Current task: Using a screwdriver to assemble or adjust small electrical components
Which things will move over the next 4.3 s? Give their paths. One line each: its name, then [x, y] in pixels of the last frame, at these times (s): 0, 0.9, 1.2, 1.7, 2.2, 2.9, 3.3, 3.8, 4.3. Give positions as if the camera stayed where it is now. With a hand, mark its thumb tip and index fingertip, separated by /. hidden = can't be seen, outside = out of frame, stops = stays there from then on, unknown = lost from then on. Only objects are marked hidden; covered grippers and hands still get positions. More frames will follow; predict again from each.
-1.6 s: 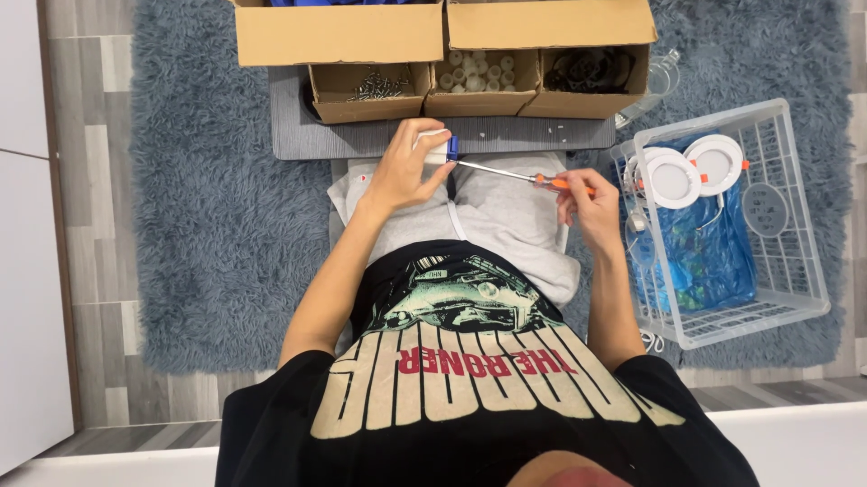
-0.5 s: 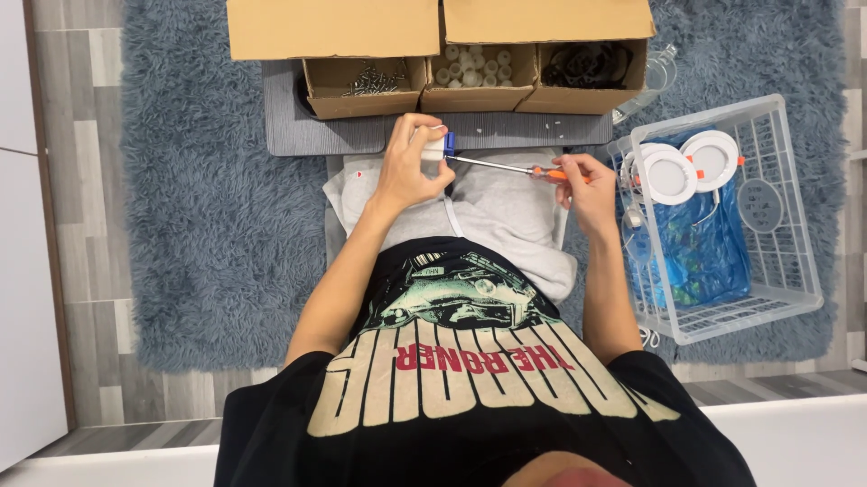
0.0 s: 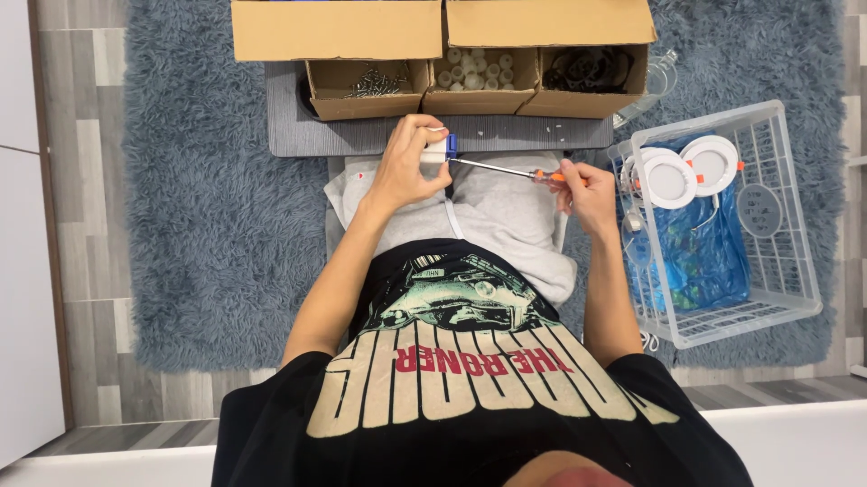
orange-handled screwdriver: [526, 174] [541, 170] [553, 156] [555, 156] [549, 156] [535, 167] [530, 168] stops
left hand: [447, 164]/[445, 137] [459, 148]/[462, 143] [427, 107]/[425, 107] [450, 148]/[441, 132] [449, 156]/[453, 124] [452, 155]/[449, 152] [451, 154]/[447, 151] [453, 156]/[446, 151] [448, 157]/[451, 142]
right hand: [569, 162]/[556, 176] [583, 170]/[573, 168] [599, 174]/[589, 163] [600, 179]/[597, 158] [610, 168]/[599, 158] [590, 168]/[580, 162] [581, 166]/[571, 160] [584, 165]/[574, 159] [560, 171]/[560, 163]

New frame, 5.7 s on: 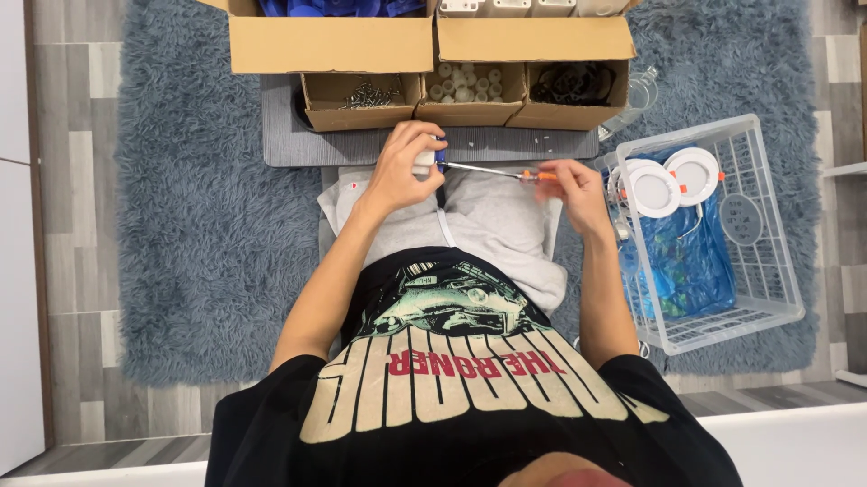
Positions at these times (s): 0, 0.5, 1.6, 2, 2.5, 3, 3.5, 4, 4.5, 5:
orange-handled screwdriver: [515, 174] [515, 174] [518, 180] [520, 173] [520, 175] [523, 176] [531, 174] [534, 170] stops
left hand: [435, 167]/[445, 148] [438, 169]/[445, 147] [440, 170]/[444, 149] [440, 169]/[445, 147] [441, 170]/[445, 148] [444, 167]/[445, 148] [451, 157]/[453, 144] [407, 104]/[408, 106] [447, 159]/[435, 120] [446, 163]/[445, 136]
right hand: [550, 166]/[542, 163] [556, 162]/[545, 166] [543, 193]/[548, 180] [557, 167]/[551, 166] [559, 170]/[549, 167] [554, 186]/[557, 175] [566, 186]/[570, 175] [569, 186]/[573, 175] [578, 177]/[576, 161] [580, 175]/[573, 163]

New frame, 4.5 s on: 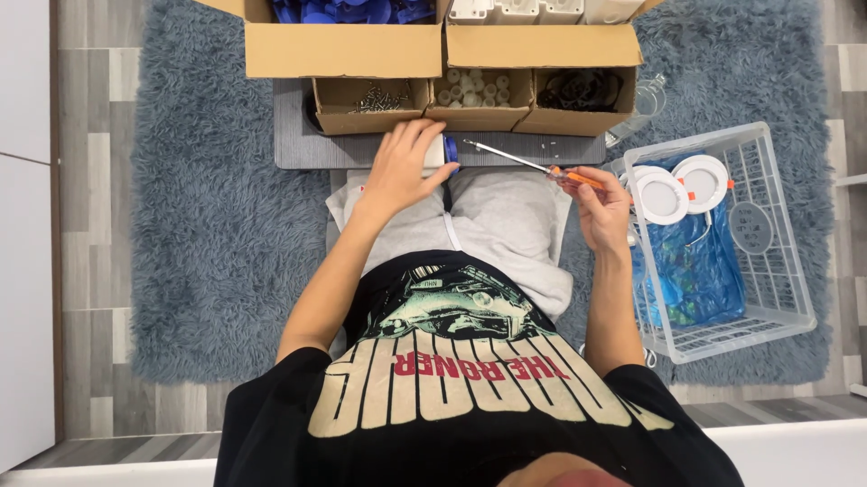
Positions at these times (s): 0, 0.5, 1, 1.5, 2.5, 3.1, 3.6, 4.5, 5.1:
left hand: [454, 163]/[443, 124] [453, 167]/[452, 140] [452, 165]/[449, 159] [451, 166]/[450, 160] [444, 168]/[450, 162] [453, 161]/[455, 154] [417, 111]/[414, 112] [446, 169]/[448, 144] [447, 164]/[448, 161]
right hand: [584, 183]/[583, 167] [586, 180]/[580, 168] [578, 180]/[573, 170] [572, 173]/[561, 167] [556, 177]/[556, 166] [575, 175]/[569, 172] [576, 179]/[570, 173] stops

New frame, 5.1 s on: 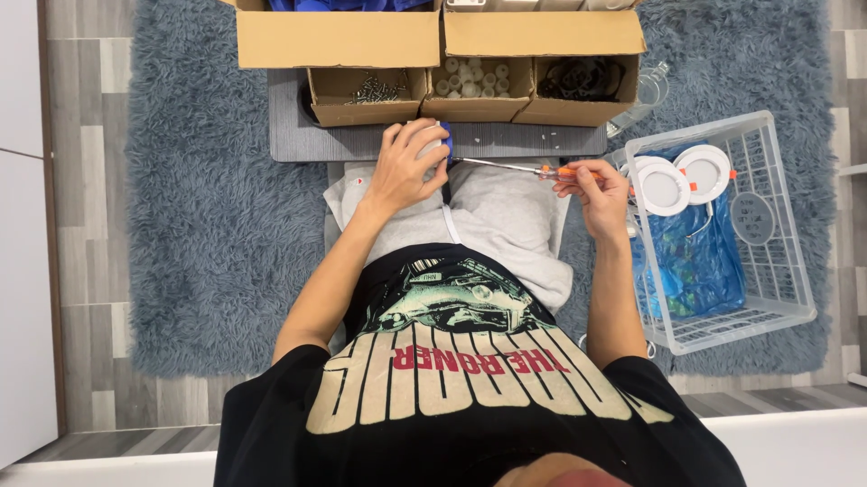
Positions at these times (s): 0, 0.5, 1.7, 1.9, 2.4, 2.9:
orange-handled screwdriver: [532, 169] [531, 169] [472, 219] [465, 222] [459, 235] [451, 237]
left hand: [447, 157]/[448, 153] [444, 157]/[445, 155] [445, 141]/[438, 138] [406, 99]/[408, 98] [443, 157]/[457, 134] [432, 171]/[449, 152]
right hand: [585, 167]/[574, 162] [583, 169]/[572, 164] [511, 205]/[503, 203] [496, 223]/[493, 214] [484, 241]/[480, 222] [474, 243]/[470, 228]

